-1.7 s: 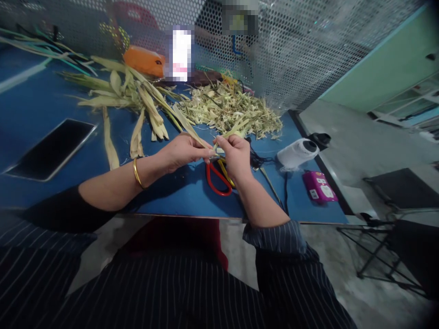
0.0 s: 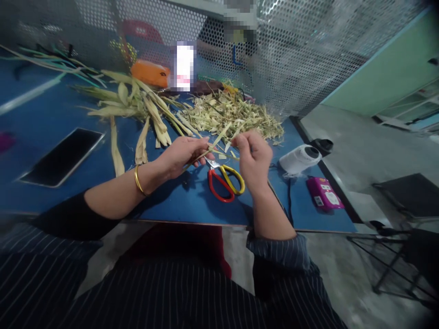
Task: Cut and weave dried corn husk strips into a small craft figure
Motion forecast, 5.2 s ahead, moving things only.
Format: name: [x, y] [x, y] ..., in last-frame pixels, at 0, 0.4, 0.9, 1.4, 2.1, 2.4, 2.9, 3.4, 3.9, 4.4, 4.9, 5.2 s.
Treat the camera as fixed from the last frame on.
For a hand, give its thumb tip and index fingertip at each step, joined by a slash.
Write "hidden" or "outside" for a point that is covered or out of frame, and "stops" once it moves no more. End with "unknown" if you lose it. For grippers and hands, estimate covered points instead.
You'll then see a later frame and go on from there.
woven corn husk strip figure: [211, 148] [209, 147] [210, 145] [209, 148] [210, 145] [215, 153] [211, 148] [218, 141] [209, 143] [210, 147] [201, 130] [194, 123]
left hand: [213, 140]/[214, 153] [212, 144]/[209, 151] [213, 146]/[212, 144] [214, 150]/[214, 144] [213, 146]/[210, 147] [218, 154]/[213, 162] [216, 149]/[216, 149] [172, 112]/[179, 110] [215, 143]/[213, 152] [214, 145]/[214, 148] [201, 130]/[202, 129] [195, 124]/[196, 123]
right hand: [236, 137]/[230, 145] [217, 151]/[217, 158] [205, 162]/[200, 155] [203, 166]/[203, 172] [215, 148]/[216, 159] [221, 141]/[219, 148] [223, 141]/[220, 144] [228, 143]/[224, 147] [229, 146]/[225, 142] [211, 153]/[209, 155] [225, 146]/[221, 150] [238, 137]/[235, 137]

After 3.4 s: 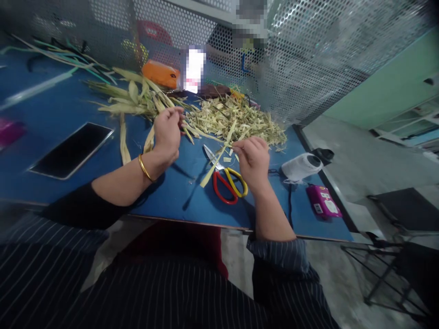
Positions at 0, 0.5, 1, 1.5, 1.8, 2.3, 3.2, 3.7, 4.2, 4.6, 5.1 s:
woven corn husk strip figure: [226, 144] [217, 145] [218, 149] [209, 132] [204, 126] [194, 122] [212, 154] [213, 157] [202, 141] [202, 141] [205, 144]
left hand: [184, 113]/[190, 112] [224, 146]/[221, 154] [222, 148]/[222, 150] [211, 132]/[211, 132] [205, 127]/[206, 125] [195, 120]/[199, 119] [214, 154]/[218, 159] [219, 159]/[219, 168] [203, 146]/[203, 145] [208, 142]/[207, 142] [211, 148]/[209, 149]
right hand: [235, 146]/[231, 151] [236, 150]/[233, 145] [218, 155]/[215, 157] [230, 150]/[227, 152] [244, 141]/[241, 141] [230, 126]/[232, 138] [232, 123]/[224, 115] [206, 133]/[209, 141] [208, 150]/[205, 150] [206, 152]/[198, 151] [194, 162]/[190, 163]

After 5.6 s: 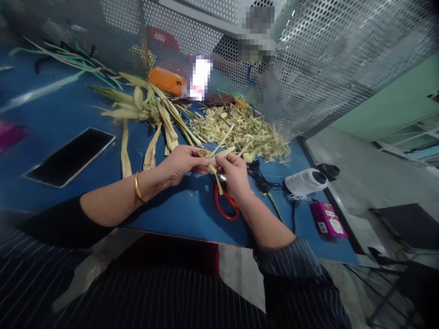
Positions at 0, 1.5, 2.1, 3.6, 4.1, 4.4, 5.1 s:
woven corn husk strip figure: [211, 160] [207, 150] [204, 156] [207, 156] [210, 155] [211, 157] [215, 173]
left hand: [216, 162]/[214, 158] [210, 154]/[206, 157] [210, 153]/[209, 151] [213, 155]/[209, 158] [211, 159]/[209, 161] [210, 161]/[211, 162] [211, 179]/[210, 186]
right hand: [216, 155]/[218, 161] [217, 158]/[214, 155] [206, 163]/[208, 171] [230, 153]/[222, 152] [218, 159]/[219, 169] [216, 161]/[218, 171] [216, 159]/[221, 166]

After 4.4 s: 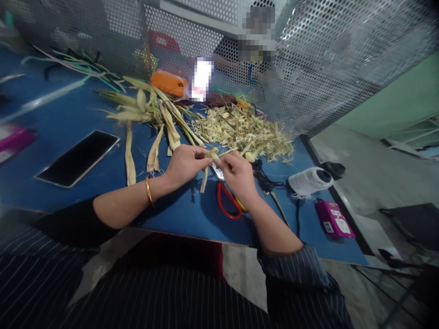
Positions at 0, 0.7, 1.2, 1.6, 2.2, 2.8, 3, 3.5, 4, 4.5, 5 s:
woven corn husk strip figure: [213, 156] [217, 172] [220, 175] [211, 159] [211, 157] [210, 154] [210, 156] [207, 156] [208, 155] [212, 166] [216, 174]
left hand: [212, 160]/[213, 161] [213, 178]/[212, 185] [222, 186]/[213, 194] [219, 164]/[215, 170] [215, 162]/[212, 166] [217, 162]/[211, 164] [216, 157]/[213, 159] [213, 152]/[212, 156] [217, 157]/[208, 158] [221, 159]/[214, 170] [220, 173]/[215, 179]
right hand: [218, 160]/[221, 170] [218, 158]/[223, 166] [230, 145]/[229, 155] [224, 160]/[222, 158] [219, 163]/[212, 161] [210, 170]/[205, 171] [203, 180]/[199, 182] [202, 180]/[198, 173] [217, 162]/[220, 171] [221, 156]/[219, 161] [222, 156]/[227, 167]

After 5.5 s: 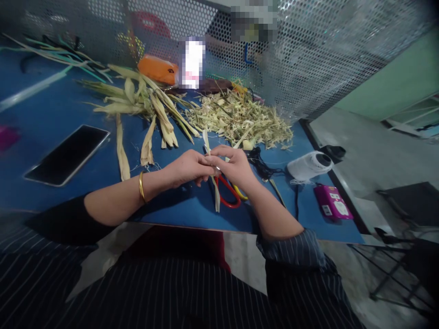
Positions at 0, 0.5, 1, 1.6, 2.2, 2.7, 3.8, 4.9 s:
woven corn husk strip figure: [213, 168] [208, 151] [206, 150] [203, 148] [209, 156] [209, 155] [211, 162] [215, 169]
left hand: [220, 172]/[209, 179] [213, 145]/[212, 155] [212, 150]/[212, 147] [210, 141]/[212, 142] [210, 160]/[210, 161] [216, 152]/[212, 160] [218, 158]/[214, 167] [220, 166]/[208, 174]
right hand: [210, 153]/[212, 160] [218, 154]/[211, 148] [203, 170]/[202, 173] [202, 169]/[200, 160] [216, 160]/[224, 170] [216, 162]/[221, 172] [221, 149]/[218, 155] [236, 140]/[233, 138]

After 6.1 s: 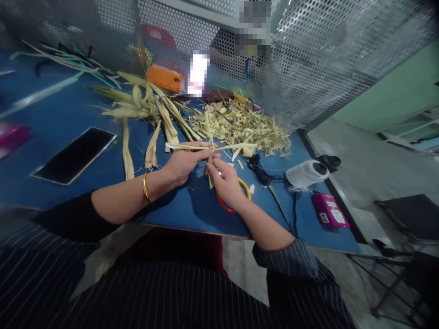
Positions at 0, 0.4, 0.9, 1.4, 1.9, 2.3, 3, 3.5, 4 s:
woven corn husk strip figure: [212, 149] [212, 146] [212, 150] [210, 152] [212, 153] [215, 159] [206, 151] [205, 149] [215, 160]
left hand: [217, 151]/[216, 147] [214, 151]/[215, 142] [217, 150]/[215, 150] [213, 151]/[214, 152] [213, 155]/[217, 149] [214, 150]/[219, 153] [216, 147]/[214, 151] [211, 150]/[212, 147] [219, 164]/[221, 166]
right hand: [208, 163]/[208, 175] [217, 156]/[216, 166] [216, 160]/[218, 171] [219, 162]/[222, 173] [226, 157]/[224, 164] [226, 160]/[228, 168] [212, 167]/[217, 171] [224, 158]/[217, 167] [216, 162]/[210, 168]

